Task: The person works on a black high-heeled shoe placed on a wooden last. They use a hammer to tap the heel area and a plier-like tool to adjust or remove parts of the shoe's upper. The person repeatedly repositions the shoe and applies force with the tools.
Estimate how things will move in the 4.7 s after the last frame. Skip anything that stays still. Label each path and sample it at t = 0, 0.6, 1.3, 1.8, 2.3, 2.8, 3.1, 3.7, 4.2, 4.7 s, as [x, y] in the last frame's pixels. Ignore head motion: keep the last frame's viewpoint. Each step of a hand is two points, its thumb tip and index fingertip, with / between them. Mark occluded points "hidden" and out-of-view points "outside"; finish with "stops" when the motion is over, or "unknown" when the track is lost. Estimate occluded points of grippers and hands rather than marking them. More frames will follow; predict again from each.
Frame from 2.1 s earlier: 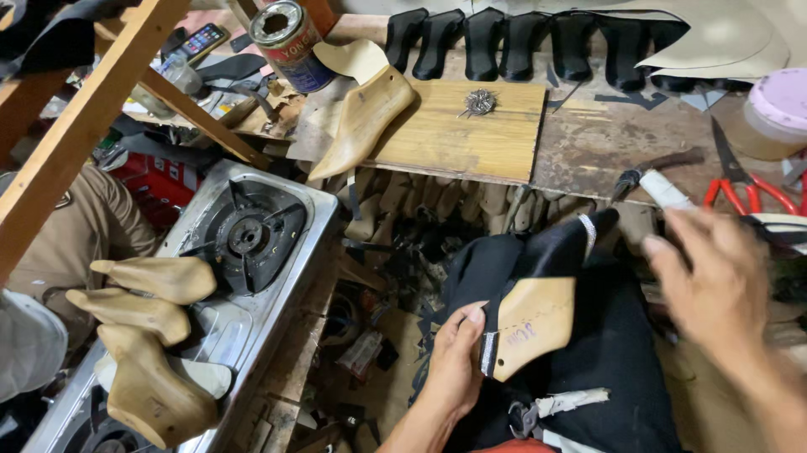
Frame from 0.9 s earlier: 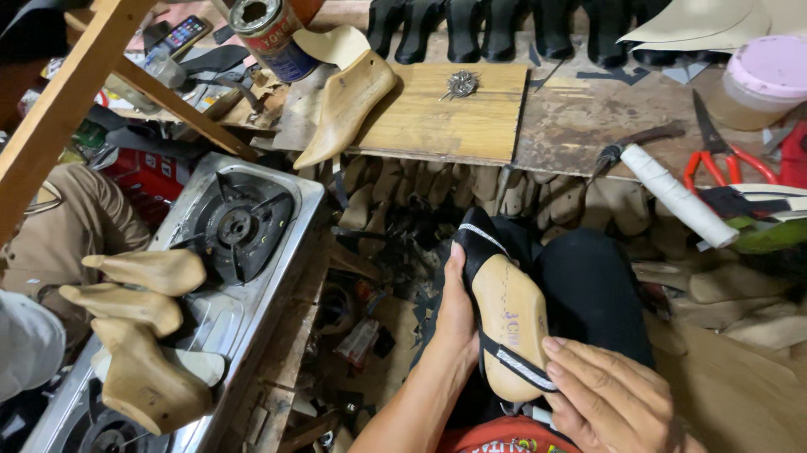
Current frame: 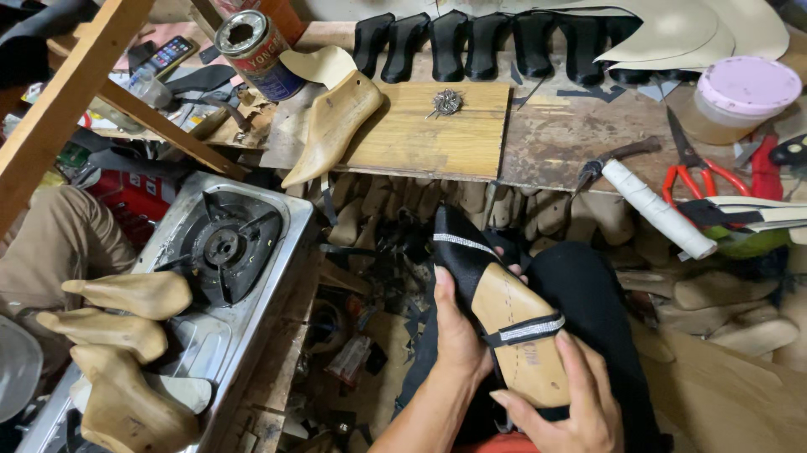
black shoe with rhinestone straps: [485, 292] [478, 295] [452, 279] [467, 282] [481, 313] [409, 274] [417, 283] [393, 278] [438, 273] [454, 281]
wooden shoe last with markings: [521, 337] [512, 336] [499, 304] hidden hidden hidden hidden [439, 304] [486, 308] [486, 331]
pincers with white-wrapped handles: [520, 414] [520, 414] [520, 414] [504, 393] [518, 413] [537, 309] [491, 140] [530, 116] [533, 133] [533, 133]
left hand: [433, 269]/[499, 253] [412, 263]/[484, 258] [421, 239]/[424, 228] [479, 297]/[437, 243] [498, 331]/[457, 274] [402, 263]/[389, 244] [416, 285]/[397, 254] [383, 276]/[378, 251] [373, 248]/[415, 223] [388, 248]/[458, 246]
right hand: [506, 394]/[564, 335] [513, 395]/[553, 313] [523, 424]/[524, 367] [509, 408]/[488, 408] [500, 392]/[487, 404] [535, 329]/[554, 339] [499, 155]/[508, 157] [518, 119]/[541, 107] [510, 336]/[488, 319] [513, 383]/[527, 326]

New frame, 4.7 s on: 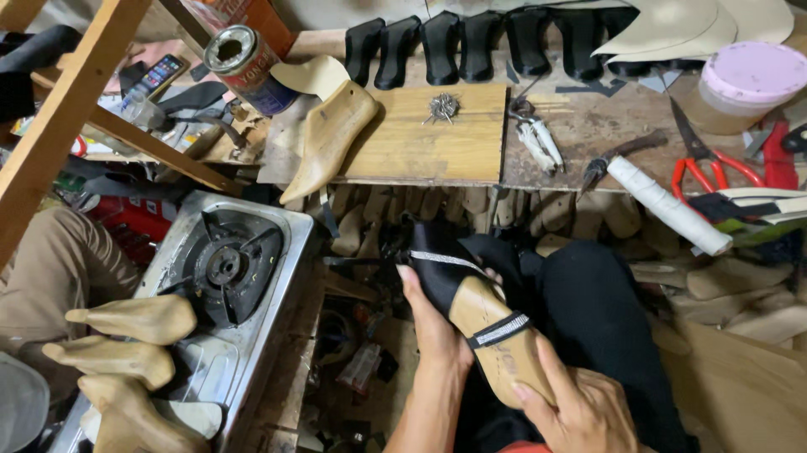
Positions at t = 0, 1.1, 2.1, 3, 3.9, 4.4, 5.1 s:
black shoe with rhinestone straps: [462, 292] [466, 293] [487, 296] [448, 314] [504, 265] [355, 121] outside
wooden shoe last with markings: [498, 342] [504, 415] [485, 348] stops
small grey rectangular pad: hidden [475, 283] [497, 300] [496, 132] [511, 147] stops
left hand: [393, 263]/[464, 256] [384, 255]/[480, 245] [408, 257]/[502, 247] [382, 264]/[464, 269] [419, 273]/[470, 270] [334, 202]/[341, 183] outside
right hand: [529, 394]/[540, 334] [554, 428]/[548, 403] [548, 395]/[516, 349] [518, 164]/[502, 135] [536, 181]/[532, 177] [569, 250]/[561, 237] [524, 281]/[523, 265]

